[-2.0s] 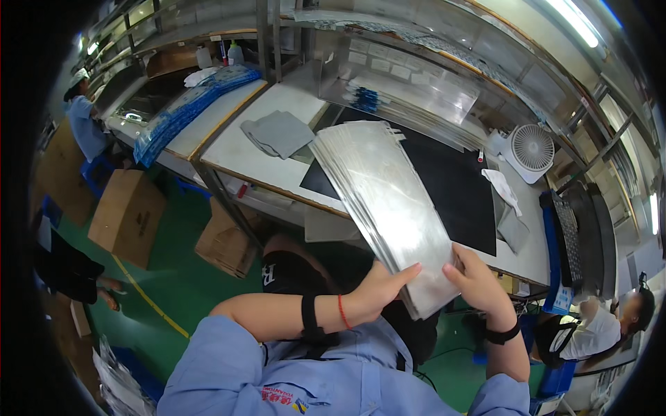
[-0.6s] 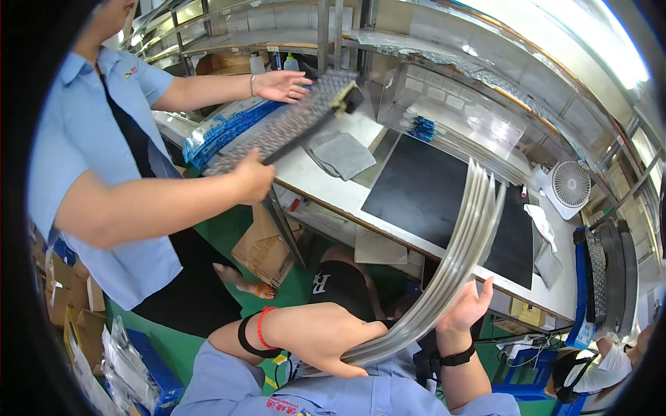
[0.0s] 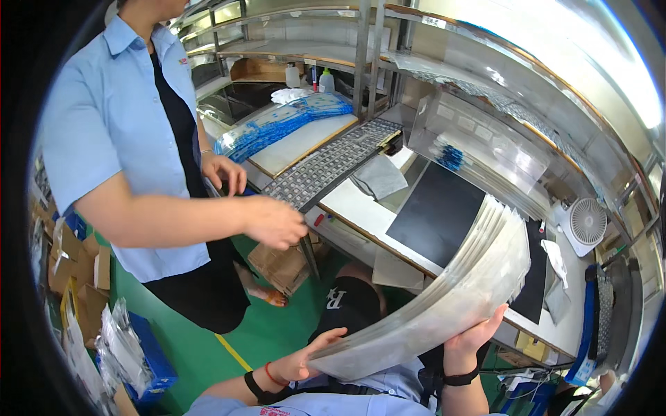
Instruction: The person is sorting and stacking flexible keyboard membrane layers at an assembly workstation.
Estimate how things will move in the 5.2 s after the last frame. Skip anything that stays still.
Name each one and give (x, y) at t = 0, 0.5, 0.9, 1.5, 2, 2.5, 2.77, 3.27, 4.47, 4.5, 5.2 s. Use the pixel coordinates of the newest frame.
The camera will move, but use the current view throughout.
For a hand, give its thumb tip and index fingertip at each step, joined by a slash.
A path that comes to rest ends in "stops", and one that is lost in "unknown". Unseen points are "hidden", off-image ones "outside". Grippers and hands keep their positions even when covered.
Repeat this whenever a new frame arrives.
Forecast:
stack of translucent plastic sheets: (458, 296) (405, 230) (284, 128) (265, 124) (271, 114) stops
stack of black keyboard membranes: (333, 164) (333, 164) (333, 164) (333, 164) (333, 164) (336, 154) (340, 148) (362, 146) (440, 239) (443, 241) (459, 241)
left hand: (306, 368)/(345, 331) (283, 294)/(294, 271) (208, 177)/(216, 164) (211, 138)/(212, 134) (215, 184)/(229, 185) (291, 182)/(292, 172) (299, 163)/(297, 147) (278, 184)/(300, 164) (407, 189)/(417, 191) (411, 188)/(417, 191) (435, 201)/(435, 185)
right hand: (508, 306)/(486, 279) (481, 235)/(454, 209) (349, 85)/(331, 94) (309, 95)/(310, 119) (368, 137)/(344, 151) (356, 209)/(339, 215) (350, 158)/(332, 166) (383, 135)/(373, 130) (467, 324)/(464, 294) (481, 327)/(476, 299) (522, 297)/(530, 282)

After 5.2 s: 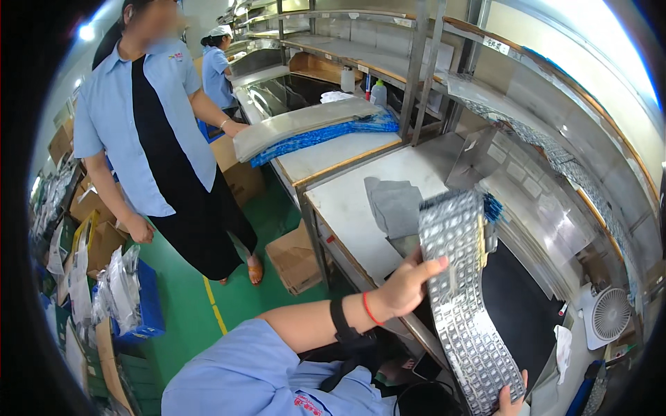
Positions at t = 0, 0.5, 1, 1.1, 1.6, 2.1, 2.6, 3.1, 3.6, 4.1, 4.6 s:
stack of black keyboard membranes: (463, 307) (466, 323) (481, 327) (501, 325) (501, 322) (504, 322) (502, 326) (495, 323) (495, 326) stops
left hand: (445, 262)/(454, 240) (432, 227)/(451, 259) (435, 275)/(447, 260) (435, 283)/(452, 259) (451, 267)/(455, 236) (455, 251)/(453, 250) (459, 244)/(456, 244) (456, 245)/(455, 244) (458, 244)/(455, 251) stops
right hand: (506, 388)/(524, 372) (530, 380)/(547, 364) (539, 383)/(565, 371) (544, 388)/(572, 378) (547, 388)/(564, 377) (552, 386)/(567, 373) (559, 384)/(566, 373) (560, 384)/(569, 372) (556, 391)/(564, 384) (558, 394)/(566, 385) (553, 400)/(560, 393)

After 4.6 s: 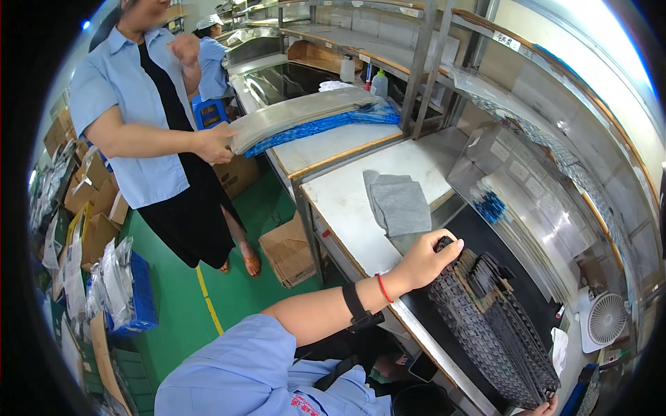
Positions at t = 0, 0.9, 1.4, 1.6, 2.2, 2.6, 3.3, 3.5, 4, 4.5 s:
stack of black keyboard membranes: (497, 331) (501, 329) (498, 329) (498, 325) (495, 328) (506, 316) (506, 329) (504, 324) (512, 326) (499, 320)
left hand: (461, 244)/(455, 254) (462, 245)/(458, 247) (459, 246)/(451, 251) (452, 246)/(450, 249) (450, 245)/(447, 252) (449, 240)/(450, 243) (445, 233)/(446, 244) (438, 231)/(440, 241) (435, 231)/(438, 239) (443, 224)/(448, 233)
right hand: (548, 404)/(554, 397) (556, 394)/(562, 380) (553, 391)/(561, 381) (555, 393)/(571, 386) (478, 349)/(499, 321) (489, 323)/(523, 289) outside outside (492, 316)/(517, 301) outside

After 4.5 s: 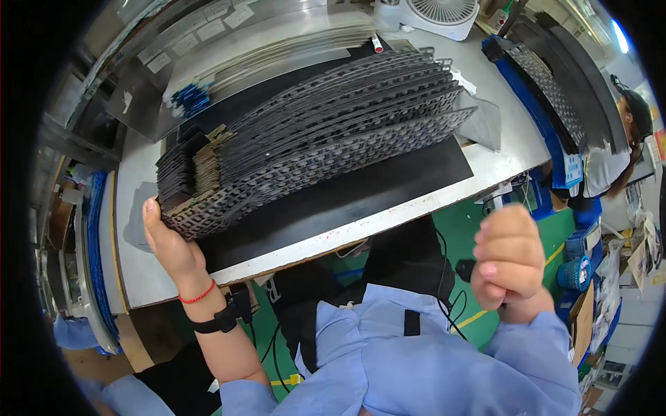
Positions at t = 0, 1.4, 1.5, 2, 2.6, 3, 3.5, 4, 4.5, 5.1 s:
stack of black keyboard membranes: (312, 140) (256, 163) (263, 163) (255, 178) (258, 197) (254, 201) (249, 208) (240, 218) (239, 219) (251, 203)
left hand: (148, 202)/(163, 192) (155, 224)/(160, 201) (162, 219)/(167, 201) (151, 226)/(165, 209) (154, 239)/(155, 234) (146, 241)/(151, 232) (127, 264)/(133, 220) (163, 247)/(161, 246) (157, 240)/(151, 226) (122, 278)/(130, 229)
right hand: (478, 288)/(479, 270) (315, 178)/(274, 105) (291, 199)/(244, 127) (246, 215)/(223, 140) (253, 227)/(230, 159) (253, 238)/(218, 166) (246, 259)/(206, 179) (244, 255)/(197, 175) (242, 252)/(198, 174) (238, 262)/(202, 180)

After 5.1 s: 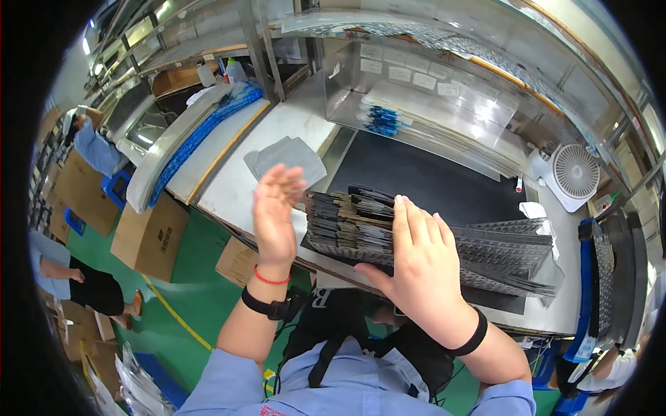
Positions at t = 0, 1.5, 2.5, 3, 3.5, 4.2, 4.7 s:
stack of black keyboard membranes: (421, 241) (433, 253) (419, 249) (415, 246) (417, 274) (416, 283) (423, 287)
left hand: (252, 190)/(284, 164) (288, 219)/(318, 182) (306, 230)/(298, 180) (281, 209)/(295, 196) (284, 219)/(286, 222) (291, 204)/(293, 217) (303, 234)/(304, 233)
right hand: (371, 266)/(404, 202) (373, 273)/(403, 211) (525, 301)/(550, 258) (520, 297)/(550, 253) (508, 325)/(546, 262) (517, 317)/(543, 295) (507, 337)/(513, 328)

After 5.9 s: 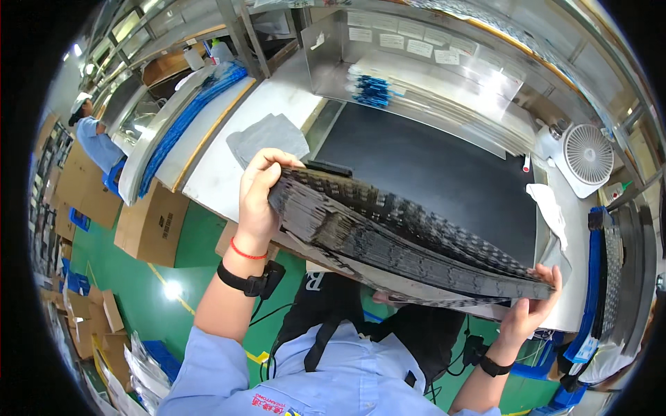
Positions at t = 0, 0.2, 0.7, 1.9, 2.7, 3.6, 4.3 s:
stack of black keyboard membranes: (406, 244) (402, 240) (397, 248) (412, 233) (395, 265) (438, 239) (441, 276)
left hand: (271, 163)/(288, 164) (281, 147)/(301, 153) (299, 218)/(296, 180) (280, 187)/(316, 157) (240, 196)/(286, 159) (315, 225)/(310, 189) (316, 267)/(337, 329)
right hand: (525, 297)/(553, 267) (530, 280)/(552, 251) (519, 299)/(542, 271) (531, 297)/(554, 249) (518, 329)/(556, 269) (508, 301)/(531, 286) (565, 289)/(584, 266)

